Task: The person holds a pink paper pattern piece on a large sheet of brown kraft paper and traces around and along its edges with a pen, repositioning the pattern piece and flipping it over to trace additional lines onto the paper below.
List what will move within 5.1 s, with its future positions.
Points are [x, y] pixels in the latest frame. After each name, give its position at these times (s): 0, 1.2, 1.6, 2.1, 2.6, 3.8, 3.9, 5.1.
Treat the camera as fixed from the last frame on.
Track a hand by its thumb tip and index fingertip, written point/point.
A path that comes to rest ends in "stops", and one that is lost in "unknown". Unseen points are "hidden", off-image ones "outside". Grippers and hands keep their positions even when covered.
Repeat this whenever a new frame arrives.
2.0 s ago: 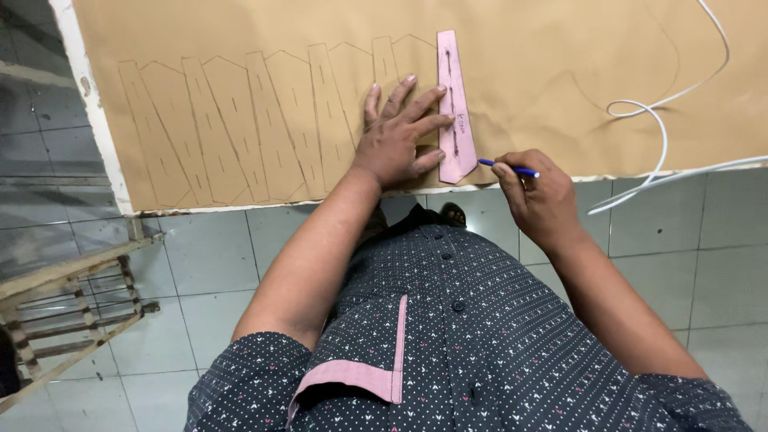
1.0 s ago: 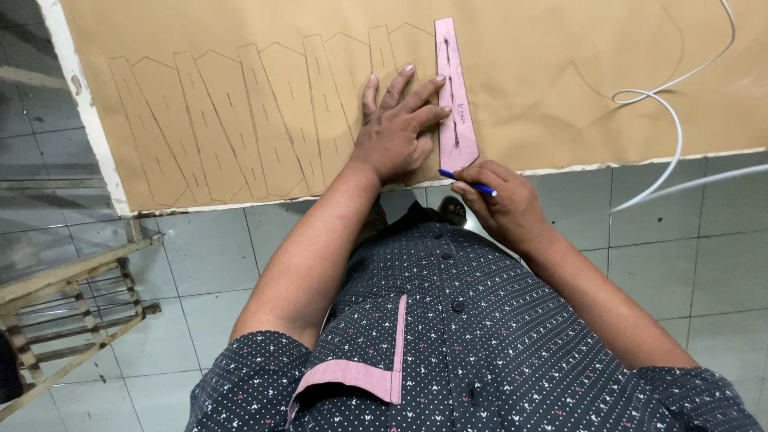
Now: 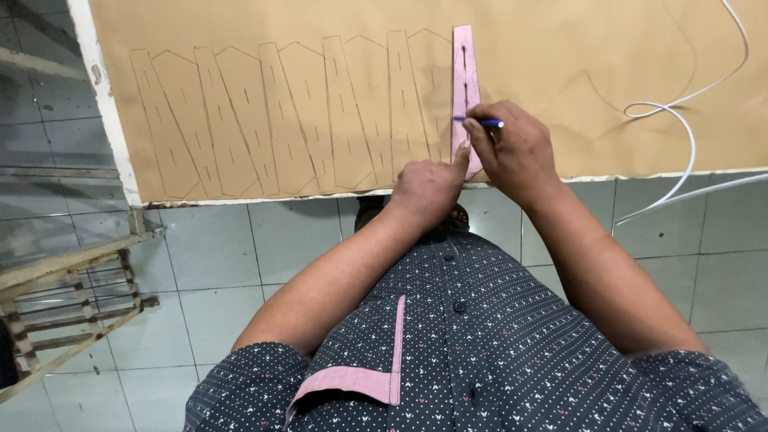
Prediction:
pink paper pattern piece: [466, 103] [465, 105] [465, 104] [466, 104] [461, 104] [485, 94] stops
blue pen: [480, 121] [496, 146] [504, 98] [492, 70] [508, 159] [519, 120] [520, 120] [515, 126]
left hand: [450, 178]/[464, 140] [448, 169]/[458, 141] [449, 169]/[460, 141] [444, 162]/[456, 140] [462, 145]/[431, 108] [476, 139]/[473, 81] [477, 139]/[473, 81] [481, 151]/[474, 85]
right hand: [468, 121]/[474, 114] [484, 146]/[488, 141] [493, 101]/[501, 89] [485, 66]/[490, 63] [504, 143]/[489, 140] [488, 132]/[504, 135] [488, 132]/[503, 134] [490, 135]/[507, 102]

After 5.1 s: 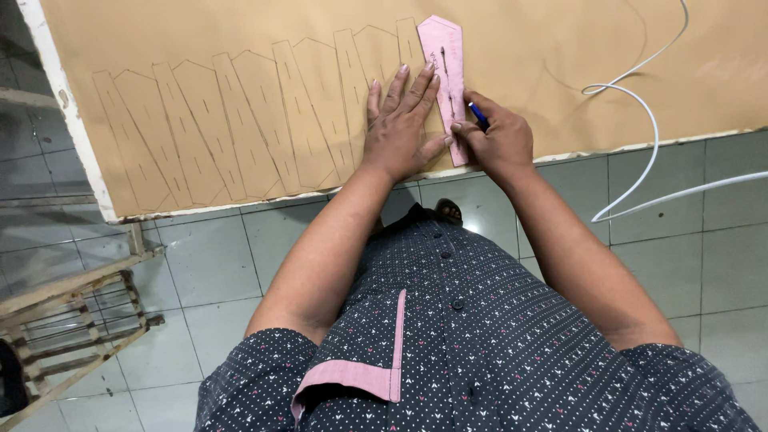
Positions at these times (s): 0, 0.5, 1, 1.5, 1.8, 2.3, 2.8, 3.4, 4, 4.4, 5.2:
blue pen: [479, 115] [482, 118] [495, 90] [467, 106] [455, 74] outside [487, 5] [502, 155] [488, 182] [471, 163] [487, 149]
left hand: [448, 143]/[434, 78] [449, 142]/[436, 78] [454, 141]/[463, 113] [461, 157]/[457, 139] [469, 149]/[467, 134] [459, 153]/[474, 125] [453, 153]/[467, 128] [453, 152]/[455, 126] [444, 145]/[452, 121] [440, 129]/[451, 124] [444, 143]/[443, 122]
right hand: [455, 126]/[469, 92] [463, 121]/[469, 93] [479, 91]/[481, 83] [444, 109]/[460, 107] [432, 81]/[449, 73] outside outside/[479, 6] [489, 149]/[496, 147] [473, 180]/[479, 175] [455, 163]/[463, 156] [470, 146]/[480, 142]

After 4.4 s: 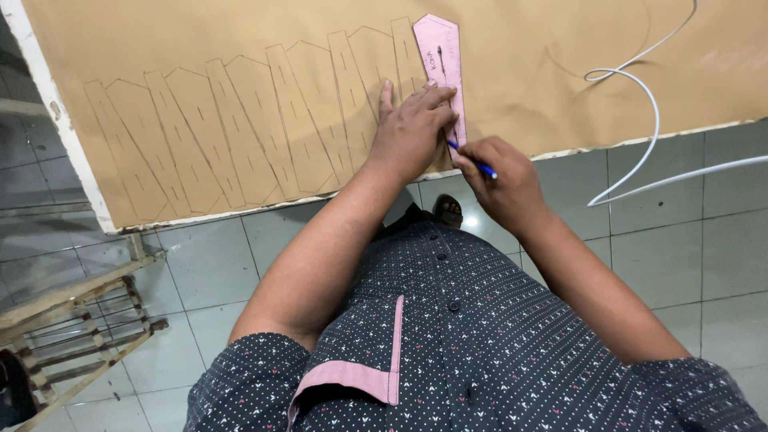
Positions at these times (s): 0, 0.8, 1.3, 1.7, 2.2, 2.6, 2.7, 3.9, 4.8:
pink paper pattern piece: [446, 86] [447, 87] [447, 89] [448, 91] [445, 92] [437, 89] [433, 89] [467, 86] [461, 88]
blue pen: [473, 160] [489, 145] [482, 116] [483, 85] [465, 80] [493, 105] [485, 115] [495, 59] [499, 118]
left hand: [441, 126]/[451, 120] [445, 140]/[443, 119] [446, 141]/[438, 126] [443, 142]/[439, 118] [442, 142]/[436, 119] [436, 139]/[422, 90] [433, 137]/[419, 89] [442, 134]/[431, 88] [450, 139]/[445, 92]
right hand: [457, 160]/[464, 153] [472, 142]/[481, 138] [469, 117]/[474, 109] [473, 88]/[478, 78] [451, 76]/[457, 70] [479, 99]/[470, 99] [466, 101]/[457, 99] [471, 78]/[490, 60] [487, 148]/[484, 105]

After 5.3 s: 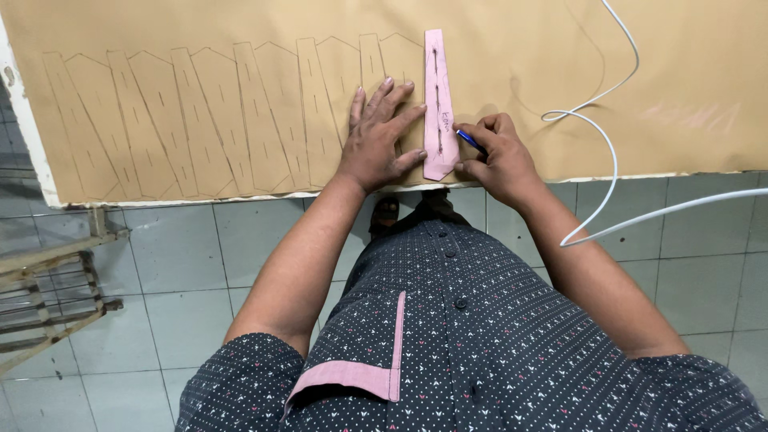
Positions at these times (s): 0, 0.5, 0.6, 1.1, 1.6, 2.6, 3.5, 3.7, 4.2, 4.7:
blue pen: [472, 142] [471, 142] [472, 142] [456, 98] [436, 98] [469, 14] [486, 177] [467, 196] [458, 184] [466, 147]
left hand: [424, 157]/[423, 110] [425, 156]/[423, 108] [427, 155]/[425, 107] [447, 170]/[436, 129] [450, 162]/[441, 130] [434, 156]/[445, 131] [427, 167]/[436, 113] [430, 155]/[439, 111] [425, 139]/[428, 115] [422, 139]/[424, 118]
right hand: [461, 170]/[458, 127] [460, 169]/[460, 127] [461, 170]/[461, 130] [443, 107]/[448, 101] [423, 105]/[434, 103] [455, 11]/[462, 7] [474, 178]/[480, 172] [456, 199]/[459, 192] [445, 188]/[451, 179] [452, 150]/[457, 143]

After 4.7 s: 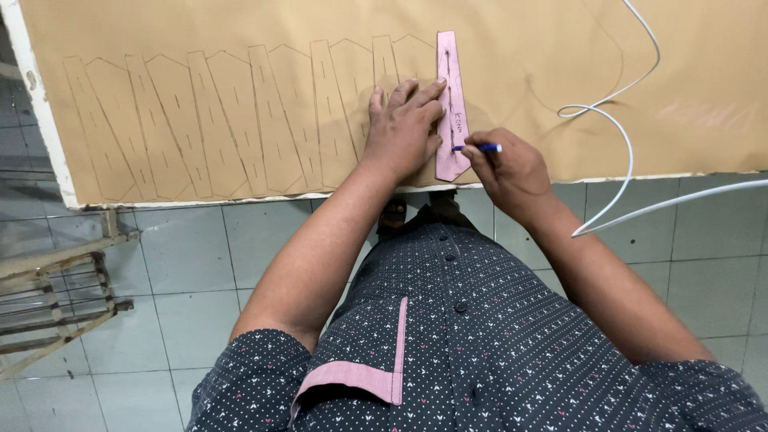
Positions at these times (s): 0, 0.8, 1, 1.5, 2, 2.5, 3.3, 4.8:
pink paper pattern piece: [451, 108] [450, 112] [450, 112] [451, 113] [445, 114] [485, 113] [460, 118] [460, 120]
blue pen: [479, 148] [472, 114] [485, 69] [481, 74] [471, 112] [516, 96] [494, 106] [493, 113]
left hand: [433, 139]/[436, 119] [435, 140]/[437, 121] [435, 139]/[439, 120] [435, 144]/[436, 124] [431, 150]/[432, 99] [441, 144]/[442, 99] [452, 157]/[446, 96] [454, 159]/[446, 103]
right hand: [465, 150]/[470, 143] [459, 117]/[465, 110] [473, 70]/[480, 60] [472, 74]/[477, 71] [452, 125]/[454, 124] [486, 104]/[508, 82] [466, 118]/[479, 110] [465, 122]/[477, 112]

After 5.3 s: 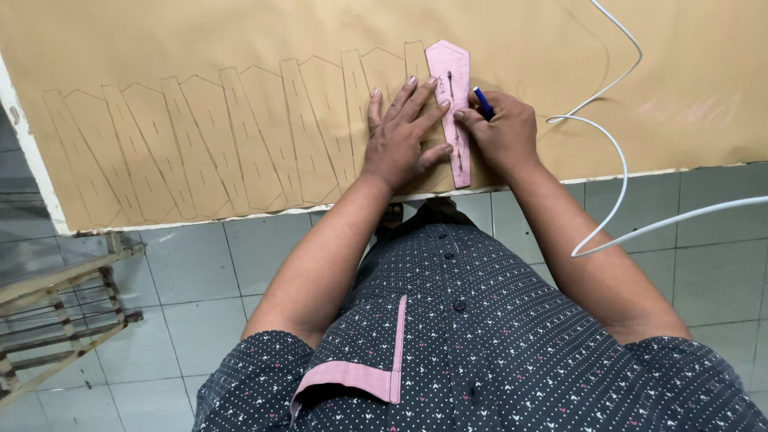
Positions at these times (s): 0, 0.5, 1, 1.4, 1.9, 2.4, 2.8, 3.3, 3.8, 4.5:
blue pen: [485, 104] [473, 26] [472, 21] [502, 46] [505, 120] [503, 194] [483, 200] [467, 123] [463, 94] [467, 80]
left hand: [451, 152]/[448, 106] [451, 153]/[447, 106] [451, 154]/[450, 109] [454, 154]/[451, 109] [454, 152]/[451, 105] [451, 147]/[447, 103] [446, 143]/[443, 104] [452, 141]/[444, 99] [457, 148]/[432, 81] [455, 155]/[454, 125]
right hand: [461, 113]/[474, 103] [459, 18]/[462, 21] [462, 15]/[467, 15] [491, 41]/[497, 44] [495, 118]/[499, 115] [494, 193]/[497, 188] [472, 202]/[475, 191] [454, 126]/[458, 115] [454, 93]/[457, 84] [457, 85]/[461, 70]

